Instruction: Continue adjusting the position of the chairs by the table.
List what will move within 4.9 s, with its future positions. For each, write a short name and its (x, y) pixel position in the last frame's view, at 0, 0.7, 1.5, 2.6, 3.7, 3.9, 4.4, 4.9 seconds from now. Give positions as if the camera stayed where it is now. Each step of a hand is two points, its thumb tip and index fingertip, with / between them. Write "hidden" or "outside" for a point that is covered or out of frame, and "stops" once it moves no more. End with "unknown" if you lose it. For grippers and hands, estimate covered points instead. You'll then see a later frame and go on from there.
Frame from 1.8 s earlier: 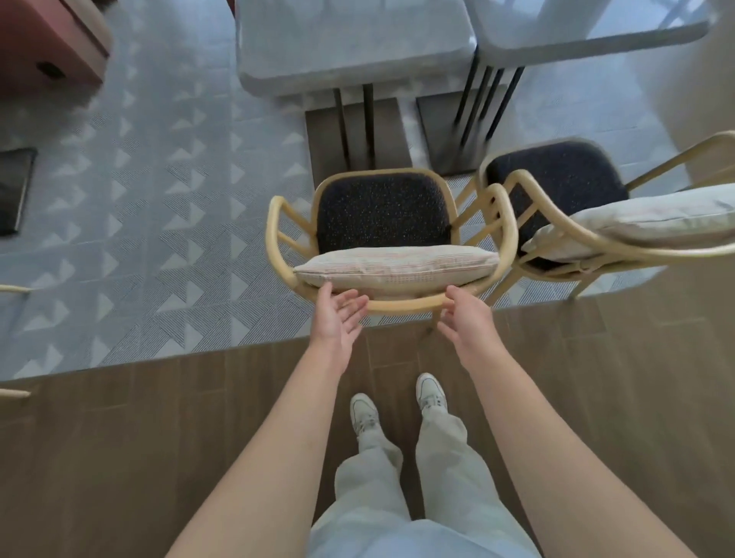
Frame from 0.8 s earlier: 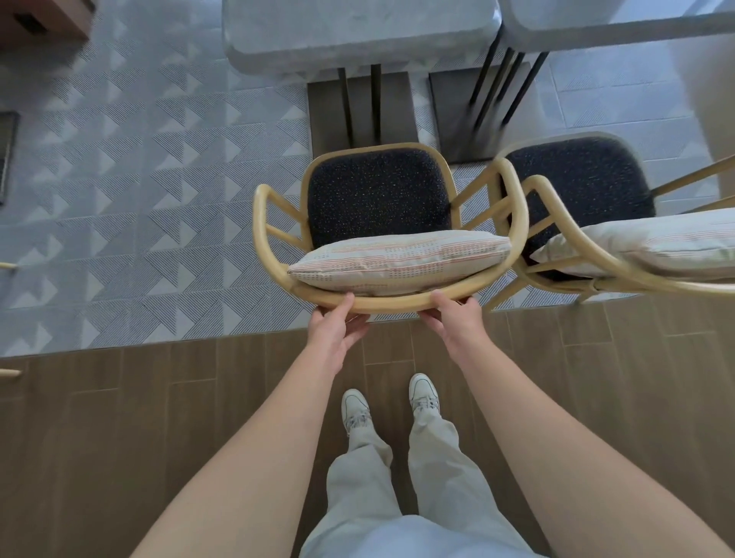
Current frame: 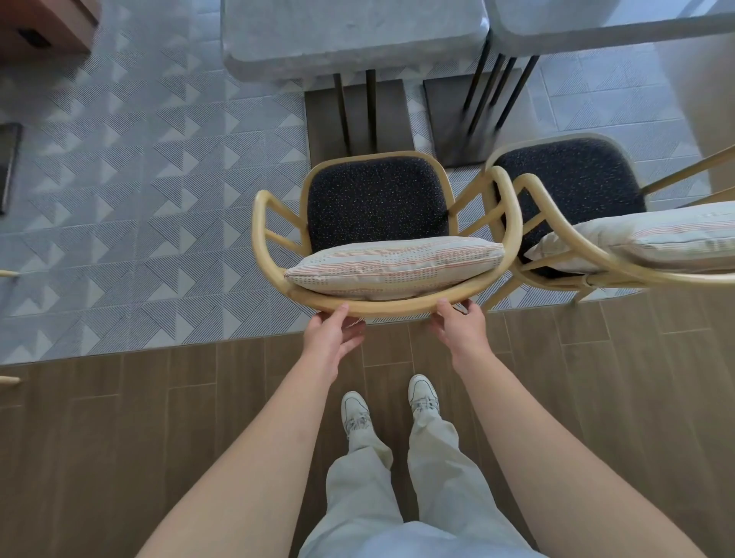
wooden armchair with black seat and striped cushion: (597, 213) (597, 213) (597, 213) (597, 213) (605, 202) (606, 198) (613, 201) (614, 203)
left hand: (346, 306)/(343, 307) (342, 310)/(345, 311) (444, 238)/(424, 237) outside (686, 266)/(660, 267) (683, 262)/(661, 263) (692, 269)/(667, 271) outside/(698, 189)
right hand: (437, 299)/(448, 297) (459, 306)/(470, 294) (628, 225)/(590, 214) outside outside outside outside outside

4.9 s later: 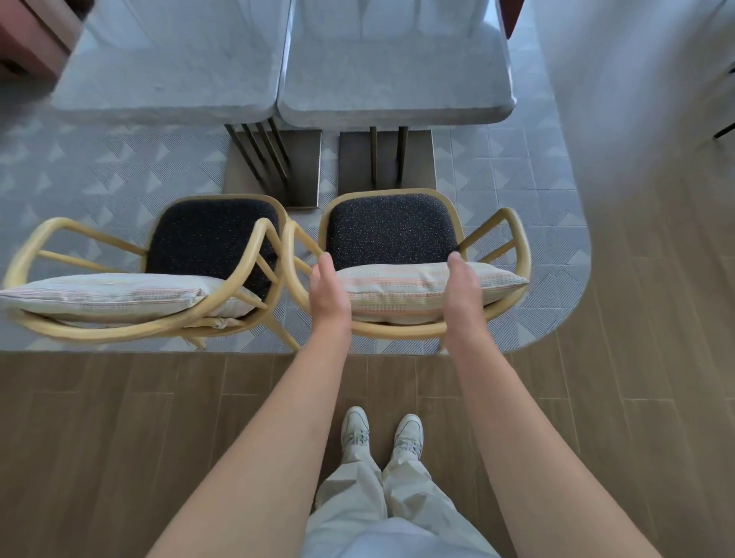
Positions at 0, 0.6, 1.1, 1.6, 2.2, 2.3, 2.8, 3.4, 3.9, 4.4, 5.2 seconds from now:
wooden armchair with black seat and striped cushion: (396, 260) (396, 260) (396, 260) (396, 260) (396, 260) (396, 260) (396, 260) (401, 258) (401, 259) (405, 263) (390, 278)
left hand: (323, 254)/(328, 256) (308, 111)/(326, 108) (316, 51)/(333, 62) (320, 42)/(336, 59) (331, 57)/(348, 72) (339, 69)/(355, 82) (385, 262)/(406, 270) (366, 324)/(357, 323) (365, 327)/(361, 324) (361, 317)/(355, 322) (303, 235)/(320, 208)
right hand: (453, 253)/(453, 254) (476, 104)/(454, 111) (436, 43)/(427, 60) (409, 29)/(402, 51) (427, 49)/(417, 68) (439, 61)/(427, 79) (486, 258)/(475, 263) (455, 324)/(454, 325) (456, 317)/(455, 320) (461, 313)/(463, 319) (452, 199)/(424, 189)

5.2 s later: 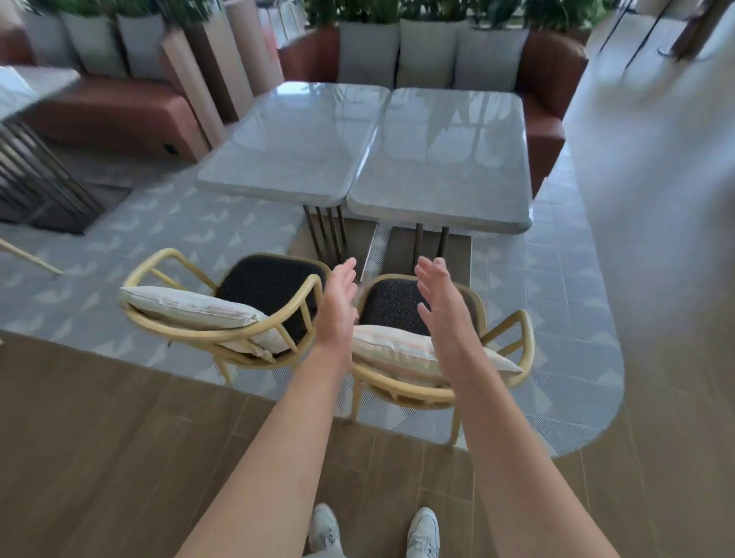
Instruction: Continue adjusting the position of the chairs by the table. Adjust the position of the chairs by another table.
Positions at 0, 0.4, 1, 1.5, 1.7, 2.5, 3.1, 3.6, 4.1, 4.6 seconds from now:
left hand: (339, 266)/(353, 257) (193, 241)/(224, 222) outside/(46, 211) outside outside outside outside outside outside outside
right hand: (431, 258)/(421, 255) (323, 218)/(325, 211) (77, 211)/(106, 203) outside outside outside outside outside outside outside

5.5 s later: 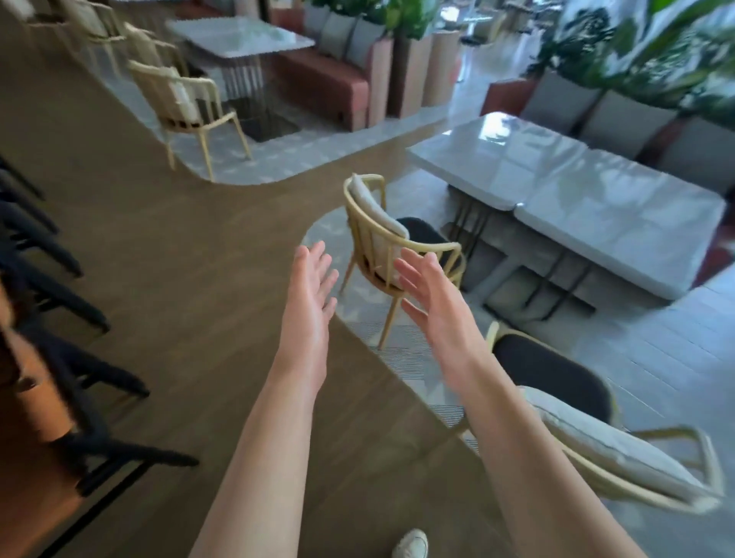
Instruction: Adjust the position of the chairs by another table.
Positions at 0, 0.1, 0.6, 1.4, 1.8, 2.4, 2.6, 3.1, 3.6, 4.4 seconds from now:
wooden armchair with black seat and striped cushion: (568, 420) (568, 420) (568, 420) (568, 420) (568, 420) (568, 420) (552, 414) (549, 418) (545, 401) (530, 353)
left hand: (301, 247)/(322, 238) (351, 231)/(368, 227) (435, 192)/(441, 200) (644, 250)/(652, 268) (660, 332)/(655, 348) (553, 407)/(559, 414) (536, 405)/(535, 418) (553, 430)/(541, 430) (537, 397)/(530, 396) (511, 328)/(505, 332)
right hand: (423, 252)/(401, 245) (469, 239)/(443, 233) (528, 215)/(510, 213) outside/(734, 313) outside (642, 467)/(637, 469) (644, 485)/(640, 498) (608, 464)/(606, 475) (582, 432)/(585, 433) (551, 356)/(548, 361)

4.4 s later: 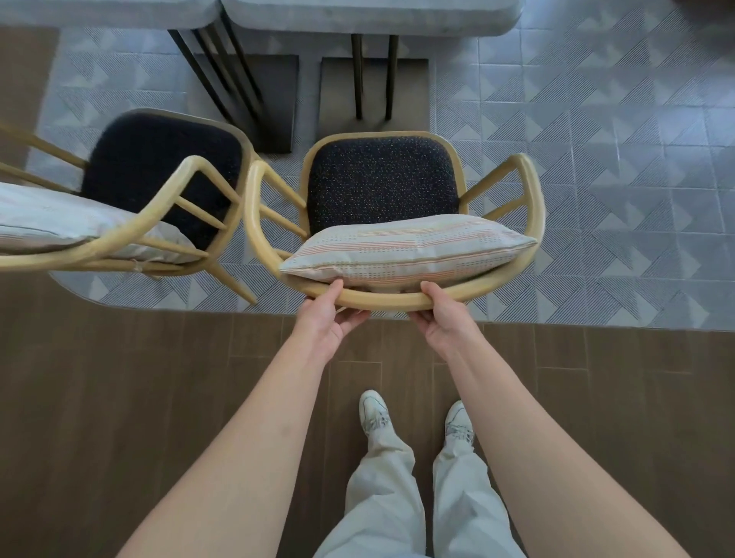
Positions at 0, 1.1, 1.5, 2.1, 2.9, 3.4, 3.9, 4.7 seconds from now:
wooden armchair with black seat and striped cushion: (390, 219) (390, 216) (370, 221) (369, 222) (366, 228) (368, 228) (372, 226) (366, 235)
left hand: (344, 284)/(343, 286) (361, 301)/(360, 298) (316, 302)/(319, 301) (323, 308)/(325, 304) (316, 314)/(316, 313) (309, 310)/(307, 309) (314, 309)/(312, 306) (234, 239)/(246, 242)
right hand: (416, 286)/(417, 290) (440, 294)/(442, 290) (394, 306)/(399, 302) (404, 308)/(406, 304) (395, 316)/(401, 314) (400, 320)/(404, 316) (405, 315)/(410, 313) (420, 253)/(424, 266)

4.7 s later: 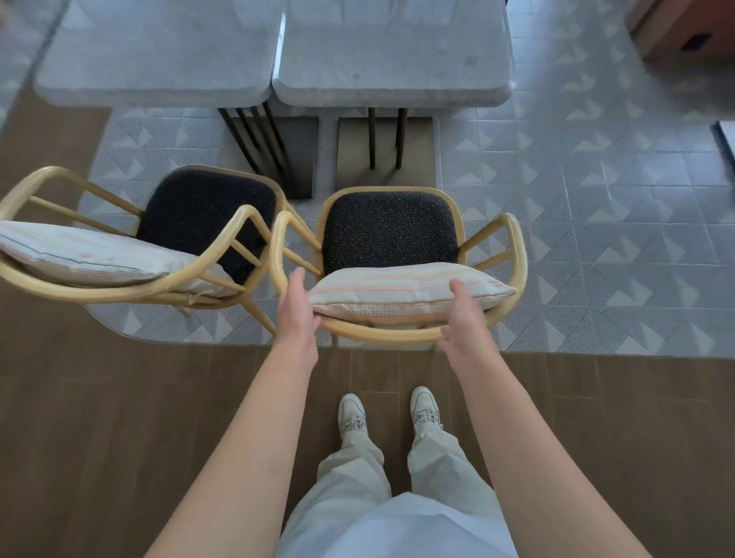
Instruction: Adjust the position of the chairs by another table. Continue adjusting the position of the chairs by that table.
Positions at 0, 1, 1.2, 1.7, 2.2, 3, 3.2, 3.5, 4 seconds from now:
left hand: (302, 269)/(305, 273) (149, 81)/(216, 75) (123, 57)/(194, 53) outside/(90, 58) outside outside outside outside outside
right hand: (449, 278)/(449, 290) (422, 89)/(403, 85) (412, 39)/(389, 51) (308, 28)/(294, 39) (30, 55)/(82, 58) outside outside outside outside

